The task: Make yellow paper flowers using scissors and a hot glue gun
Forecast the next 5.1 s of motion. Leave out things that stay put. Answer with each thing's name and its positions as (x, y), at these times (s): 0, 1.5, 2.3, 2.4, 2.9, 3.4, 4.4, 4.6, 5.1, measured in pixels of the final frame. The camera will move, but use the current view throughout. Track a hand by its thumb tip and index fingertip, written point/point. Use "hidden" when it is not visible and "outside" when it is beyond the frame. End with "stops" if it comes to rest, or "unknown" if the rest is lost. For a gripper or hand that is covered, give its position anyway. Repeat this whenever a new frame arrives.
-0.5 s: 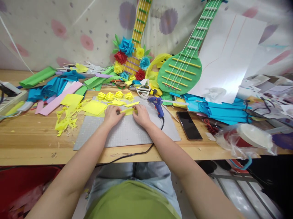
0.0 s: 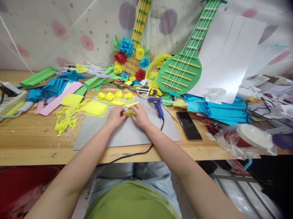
left hand: (127, 114)/(125, 115) (127, 112)/(127, 108) (124, 110)/(122, 107) (124, 111)/(123, 107) (125, 116)/(126, 117) (124, 117)/(125, 117) (127, 115)/(125, 116) (128, 116)/(126, 116) (128, 116)/(128, 115)
right hand: (131, 113)/(128, 110) (135, 112)/(130, 106) (135, 114)/(131, 115) (135, 114)/(131, 115) (132, 117)/(130, 116) (131, 116)/(132, 116) (131, 115)/(133, 117) (131, 115)/(133, 116) (136, 114)/(134, 111)

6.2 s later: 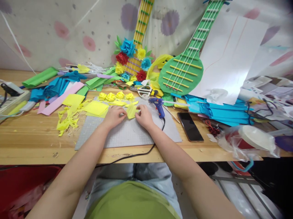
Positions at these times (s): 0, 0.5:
right hand: (137, 113)/(136, 109) (135, 116)/(132, 115)

